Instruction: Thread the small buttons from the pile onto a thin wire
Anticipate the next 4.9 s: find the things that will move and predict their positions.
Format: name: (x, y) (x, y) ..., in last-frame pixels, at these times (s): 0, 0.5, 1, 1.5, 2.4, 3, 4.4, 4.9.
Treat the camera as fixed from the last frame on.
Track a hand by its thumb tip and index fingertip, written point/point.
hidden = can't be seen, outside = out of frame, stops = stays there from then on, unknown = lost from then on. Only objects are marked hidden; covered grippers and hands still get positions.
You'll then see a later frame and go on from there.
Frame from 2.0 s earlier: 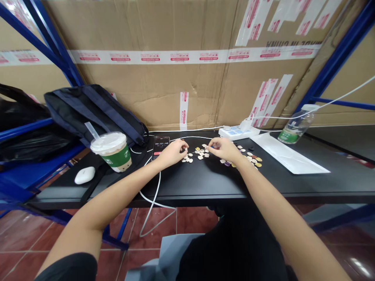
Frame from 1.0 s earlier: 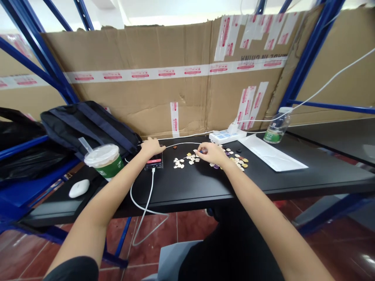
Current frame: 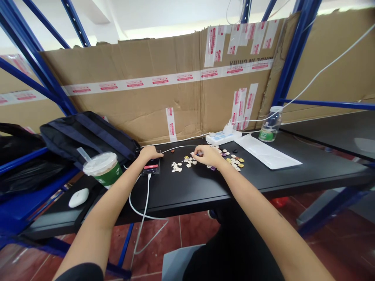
thin metal wire tool with blue handle: (195, 155) (192, 153) (191, 148) (191, 150) (188, 157) (189, 157) (184, 162) (186, 156)
left hand: (163, 155)/(155, 155) (168, 153)/(167, 150) (181, 166)/(183, 166) (182, 165)/(185, 165) (184, 163)/(184, 161) (179, 161)/(183, 160) (173, 165)/(174, 166) (173, 166)/(179, 166)
right hand: (194, 156)/(195, 157) (193, 153)/(194, 155) (195, 149)/(196, 152) (192, 152)/(195, 156) (186, 164)/(187, 165) (189, 163)/(187, 163) (185, 163)/(184, 162) (187, 158)/(186, 157)

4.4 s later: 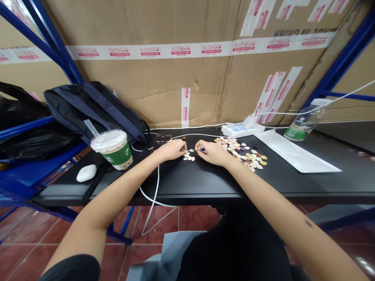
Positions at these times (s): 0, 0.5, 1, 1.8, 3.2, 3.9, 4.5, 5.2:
thin metal wire tool with blue handle: (197, 150) (200, 144) (200, 144) (201, 142) (202, 146) (203, 148) (203, 152) (208, 140)
left hand: (185, 152)/(185, 153) (185, 152)/(190, 153) (186, 152)/(187, 152) (192, 145)/(193, 141) (199, 148)/(196, 146) (192, 142)/(190, 140) (187, 150)/(189, 147) (188, 146)/(193, 147)
right hand: (199, 151)/(196, 150) (202, 146)/(200, 144) (203, 145)/(201, 144) (202, 145)/(200, 145) (198, 147)/(198, 149) (202, 146)/(199, 148) (201, 147)/(195, 145) (209, 142)/(207, 140)

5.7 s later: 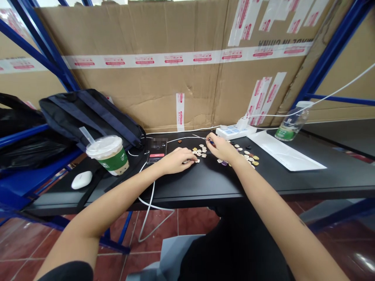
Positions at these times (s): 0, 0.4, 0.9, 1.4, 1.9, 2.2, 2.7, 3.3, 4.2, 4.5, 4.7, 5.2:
thin metal wire tool with blue handle: (203, 138) (203, 138) (203, 139) (201, 140) (202, 142) (202, 144) (199, 146) stops
small cream button: (197, 161) (196, 163) (198, 162) (189, 153) (183, 149) stops
left hand: (194, 162)/(199, 163) (195, 164)/(200, 164) (197, 165)/(201, 164) (193, 156)/(193, 154) (184, 152)/(187, 149) stops

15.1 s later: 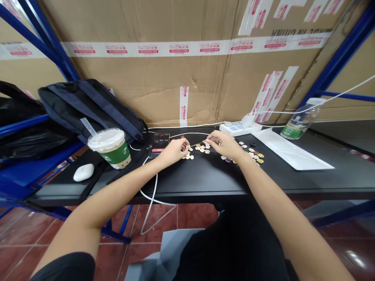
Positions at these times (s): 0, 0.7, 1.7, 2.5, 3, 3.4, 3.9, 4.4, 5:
small cream button: hidden hidden hidden hidden hidden (195, 154) (194, 157) (199, 161) (195, 151)
left hand: (187, 150)/(190, 148) (182, 146)/(186, 146) (184, 147)/(190, 148) (190, 151)/(193, 152) (198, 155)/(202, 150) (198, 159)/(199, 152) (196, 158)/(200, 157) (200, 165)/(205, 162) (197, 155)/(199, 153)

